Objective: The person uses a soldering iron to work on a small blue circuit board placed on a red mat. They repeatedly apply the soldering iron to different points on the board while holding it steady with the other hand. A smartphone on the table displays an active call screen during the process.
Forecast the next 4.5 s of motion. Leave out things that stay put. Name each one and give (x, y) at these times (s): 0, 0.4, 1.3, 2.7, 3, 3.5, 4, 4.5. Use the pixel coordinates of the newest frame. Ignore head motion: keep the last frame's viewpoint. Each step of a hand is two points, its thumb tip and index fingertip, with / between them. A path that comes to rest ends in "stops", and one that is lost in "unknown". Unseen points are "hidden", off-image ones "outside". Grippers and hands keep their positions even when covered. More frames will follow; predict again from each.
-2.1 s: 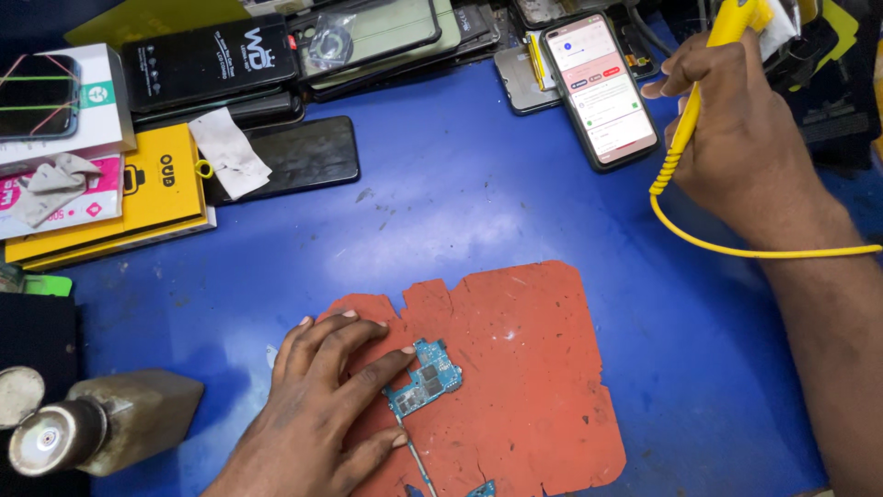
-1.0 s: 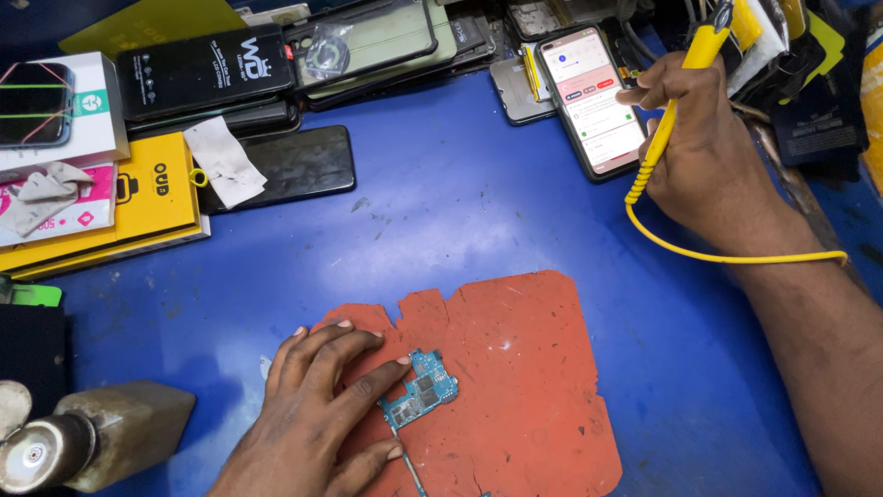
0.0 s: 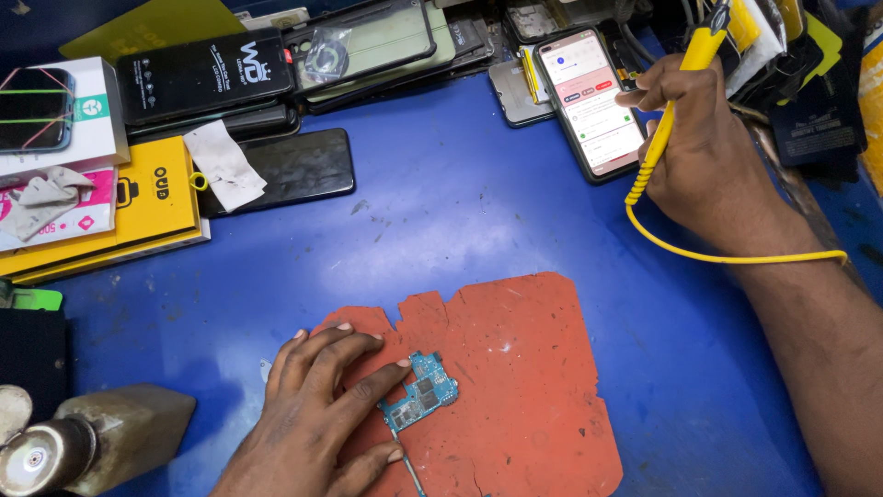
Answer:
yellow soldering iron: (700, 52) (704, 49) (680, 64) (514, 344) (499, 389) (516, 392) (521, 401) (549, 431)
left hand: (396, 454)/(397, 372) (397, 454)/(396, 372) (401, 453)/(400, 371) (391, 452)/(395, 368) (393, 451)/(395, 370) (392, 449)/(392, 369) (374, 431)/(390, 369) (397, 450)/(383, 364)
right hand: (655, 121)/(658, 94) (656, 116)/(666, 91) (644, 129)/(649, 103) (494, 375)/(464, 349) (475, 439)/(452, 428) (504, 428)/(503, 388) (519, 424)/(513, 379) (563, 452)/(548, 406)

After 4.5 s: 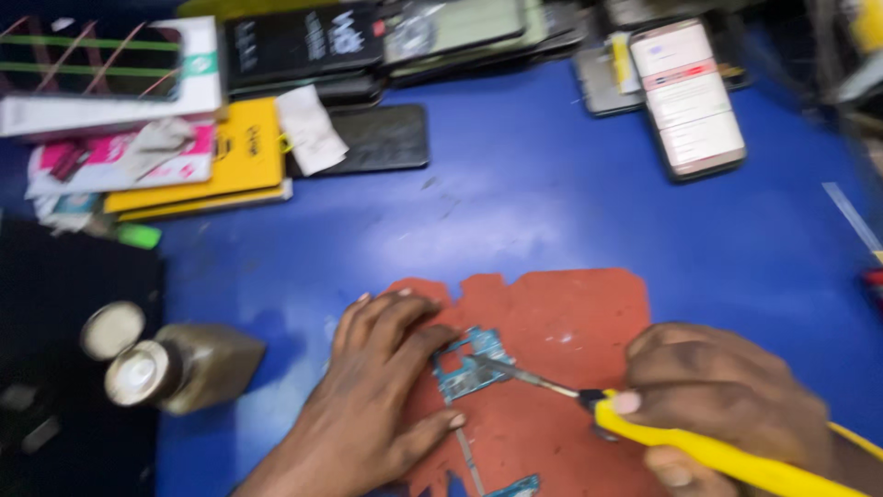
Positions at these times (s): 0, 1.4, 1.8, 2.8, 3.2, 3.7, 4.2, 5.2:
yellow soldering iron: (624, 420) (588, 433) (589, 429) (583, 435) (586, 432) (583, 431) (585, 431) (864, 40)
right hand: (637, 443)/(627, 395) (579, 449)/(581, 414) (578, 446)/(579, 413) (570, 453)/(575, 414) (572, 448)/(574, 411) (572, 449)/(572, 414) (564, 451)/(567, 411) (788, 128)/(805, 82)

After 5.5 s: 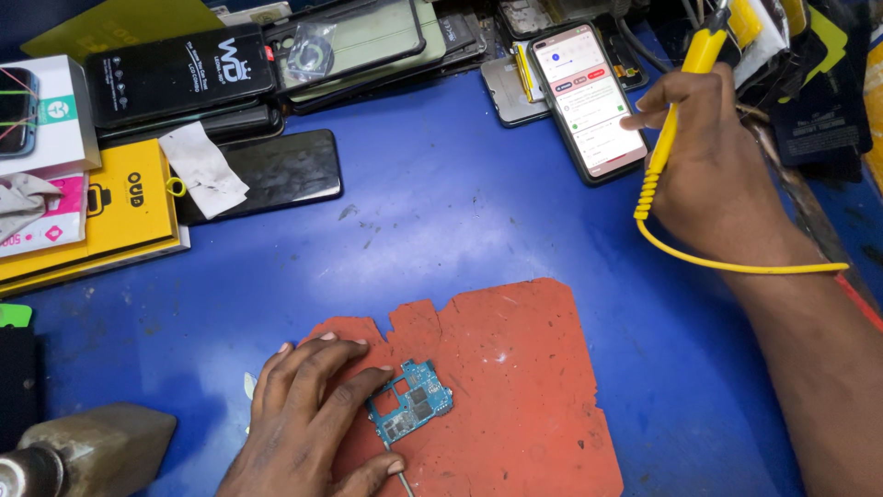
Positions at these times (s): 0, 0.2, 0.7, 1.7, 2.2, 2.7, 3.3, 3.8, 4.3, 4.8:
yellow soldering iron: (701, 55) (691, 58) (685, 61) (556, 394) (549, 438) (689, 67) (694, 59) (681, 66) (757, 158) (578, 400)
right hand: (662, 135)/(665, 91) (657, 140)/(663, 92) (648, 141)/(650, 93) (578, 419)/(583, 381) (572, 473)/(553, 427) (658, 142)/(660, 113) (656, 123)/(664, 106) (647, 133)/(645, 104) (760, 188)/(726, 161) (587, 402)/(572, 371)

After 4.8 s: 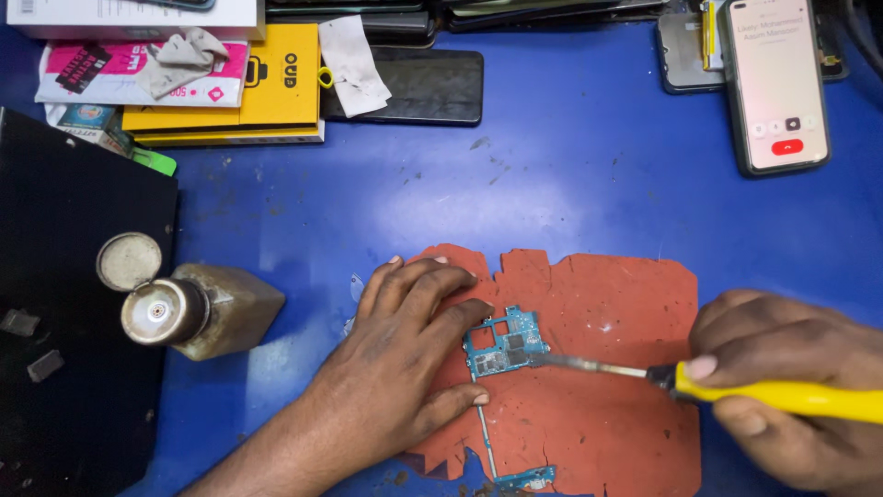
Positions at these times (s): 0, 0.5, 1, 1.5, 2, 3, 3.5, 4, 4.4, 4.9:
yellow soldering iron: (711, 387) (653, 409) (644, 405) (645, 401) (645, 405) outside outside outside outside outside
left hand: (480, 401)/(483, 310) (480, 399)/(483, 308) (480, 398)/(482, 309) (478, 398)/(475, 308) (478, 398)/(481, 308) (477, 401)/(479, 312) (480, 404)/(479, 311) (471, 398)/(474, 309) (470, 397)/(465, 308) (467, 387)/(456, 318)
right hand: (721, 390)/(712, 357) (640, 415)/(639, 395) (631, 412)/(632, 393) (632, 416)/(633, 391) (636, 412)/(631, 387) outside (798, 48)/outside (877, 148)/outside outside (853, 151)/outside

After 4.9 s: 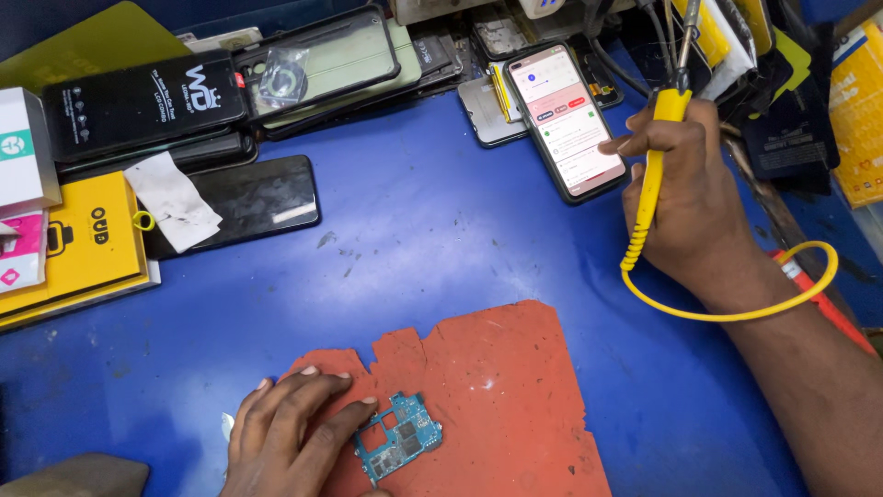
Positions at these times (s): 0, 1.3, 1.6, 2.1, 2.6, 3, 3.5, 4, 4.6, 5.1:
yellow soldering iron: (669, 112) (660, 112) (642, 104) (659, 94) (702, 109) (703, 110) (703, 111) (663, 113) stops
left hand: (388, 479)/(362, 409) (370, 453)/(364, 406) (383, 469)/(365, 407) (373, 451)/(363, 407) (367, 445)/(361, 410) (369, 446)/(361, 409) (374, 459)/(361, 408) (372, 454)/(361, 406) (375, 453)/(363, 407) (380, 461)/(363, 405)
right hand: (637, 166)/(639, 131) (632, 168)/(633, 133) (610, 165)/(616, 122) (637, 152)/(632, 119) (667, 144)/(673, 143) (671, 147)/(672, 146) (672, 147)/(673, 146) (641, 162)/(639, 139) stops

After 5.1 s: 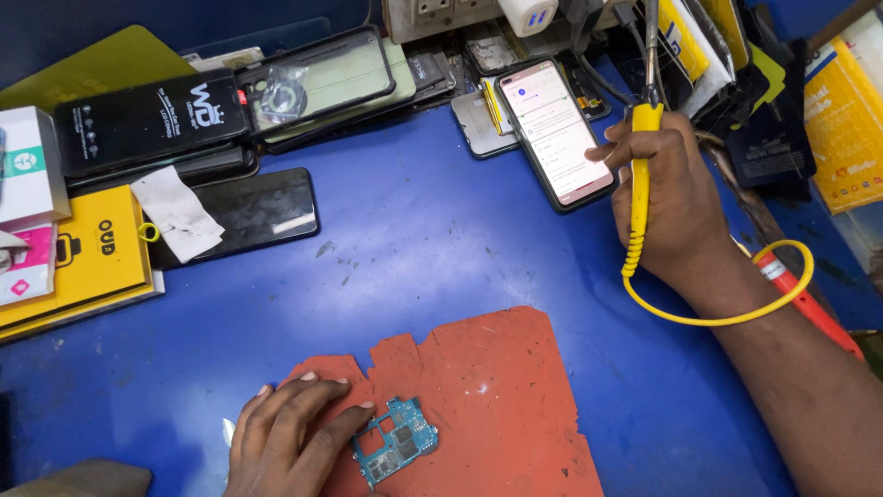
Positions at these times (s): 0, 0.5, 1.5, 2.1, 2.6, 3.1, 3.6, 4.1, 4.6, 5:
yellow soldering iron: (646, 124) (645, 125) (639, 125) (639, 127) (639, 128) (653, 131) (577, 397) (536, 460) (519, 478) (514, 483)
left hand: (378, 465)/(362, 411) (389, 483)/(362, 414) (372, 457)/(362, 411) (370, 445)/(363, 409) (366, 447)/(362, 409) (375, 463)/(363, 409) outside/(361, 413) outside/(363, 412) stops
right hand: (624, 168)/(622, 150) (624, 168)/(623, 150) (613, 175)/(616, 151) (617, 172)/(618, 152) (616, 173)/(618, 154) (610, 161)/(624, 152) (564, 416)/(567, 360) (540, 472)/(526, 446) (520, 488)/(506, 463) (512, 495)/(500, 469)

